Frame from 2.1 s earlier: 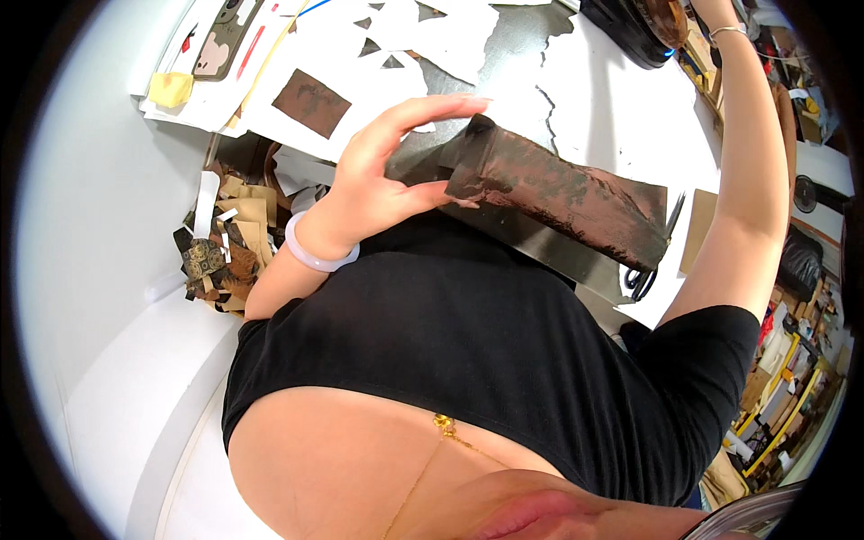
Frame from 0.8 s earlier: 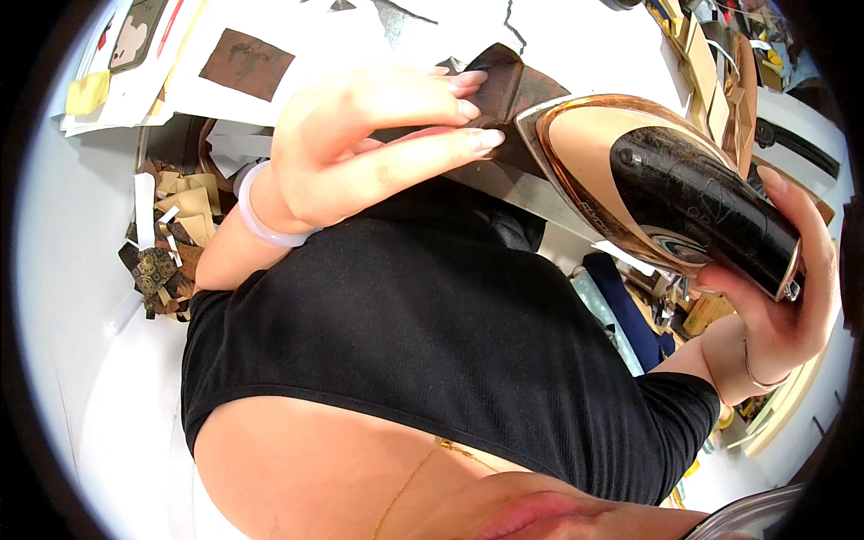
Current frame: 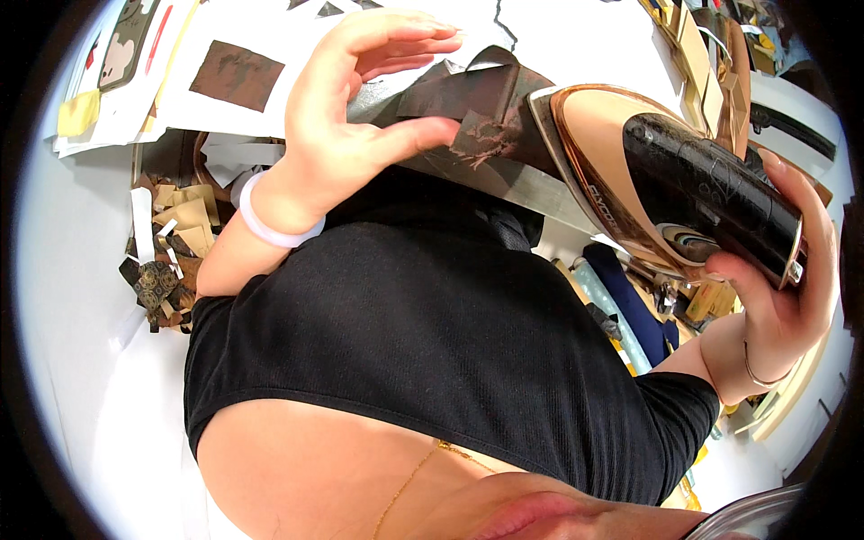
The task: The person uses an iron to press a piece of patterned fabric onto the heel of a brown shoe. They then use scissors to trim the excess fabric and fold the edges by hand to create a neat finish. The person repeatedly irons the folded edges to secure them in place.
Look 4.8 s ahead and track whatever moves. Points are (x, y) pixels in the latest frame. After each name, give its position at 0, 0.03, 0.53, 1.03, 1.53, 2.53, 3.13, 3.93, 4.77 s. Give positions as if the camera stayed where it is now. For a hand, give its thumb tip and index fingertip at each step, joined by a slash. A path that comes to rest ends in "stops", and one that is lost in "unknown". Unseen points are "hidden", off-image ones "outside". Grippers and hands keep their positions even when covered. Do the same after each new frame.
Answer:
black and rose-gold iron: (661, 182) (662, 183) (654, 173) (652, 194) (653, 165) (630, 177) (665, 196) (653, 149) (646, 67)
box covered in brown patterned fabric: (502, 121) (503, 121) (495, 120) (501, 122) (493, 123) (438, 124) (501, 128) (488, 124) (490, 129)
left hand: (453, 131)/(432, 15) (453, 131)/(438, 25) (433, 125)/(464, 73) (448, 130)/(470, 72) (447, 131)/(467, 71) (447, 130)/(463, 72) (443, 137)/(460, 77) (455, 135)/(476, 73) (448, 125)/(462, 70)
right hand: (707, 259)/(782, 166) (706, 258)/(781, 165) (699, 260)/(778, 155) (693, 281)/(777, 178) (699, 252)/(775, 151) (682, 305)/(767, 161) (705, 295)/(786, 191) (714, 226)/(779, 114) unknown

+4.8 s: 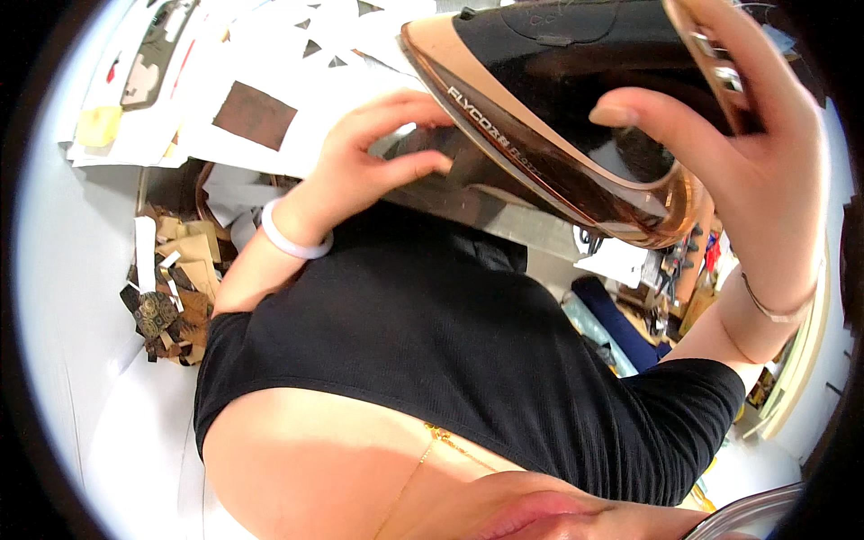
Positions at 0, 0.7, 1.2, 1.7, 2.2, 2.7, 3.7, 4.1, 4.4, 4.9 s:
black and rose-gold iron: (587, 108) (636, 234) (613, 197) (579, 145) (644, 220) (621, 214) (655, 40) hidden hidden hidden
box covered in brown patterned fabric: (475, 169) (481, 158) (454, 157) (446, 172) (488, 157) (464, 150) (521, 172) (513, 183) stops
left hand: (441, 167)/(451, 121) (417, 162)/(434, 121) (427, 167)/(441, 124) (431, 167)/(440, 127) (434, 161)/(446, 121) (432, 164)/(443, 122) (405, 164)/(417, 102) (411, 168)/(422, 112) (411, 171)/(426, 112) (435, 187)/(423, 99)
right hand: (643, 146)/(653, 20) (665, 279)/(707, 188) (656, 242)/(690, 145) (634, 180)/(645, 57) (674, 247)/(712, 163) (656, 251)/(693, 163) outside unknown

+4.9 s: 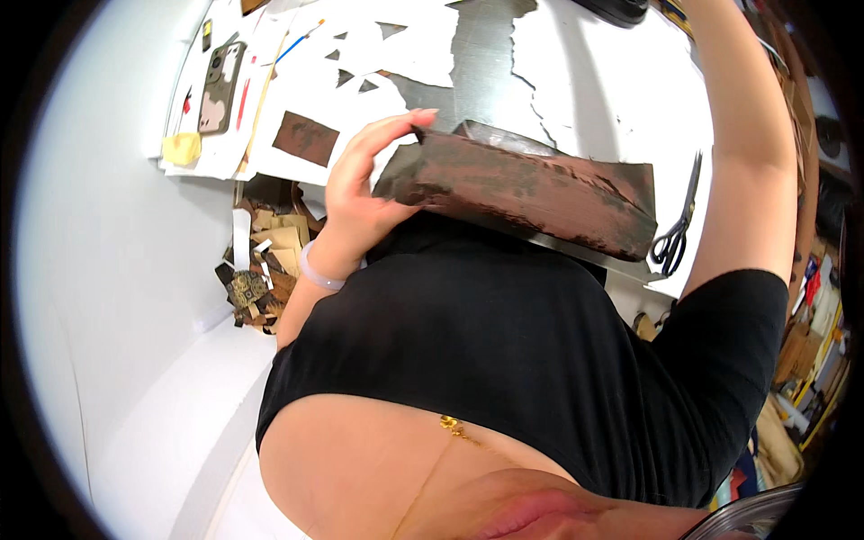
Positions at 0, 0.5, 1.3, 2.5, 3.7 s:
box covered in brown patterned fabric: (527, 192) (555, 201) (558, 128) (562, 150) (553, 173)
left hand: (445, 198)/(416, 116) (471, 269)/(476, 168) (485, 155)/(489, 106) (540, 226)/(584, 173) (543, 226)/(552, 175)

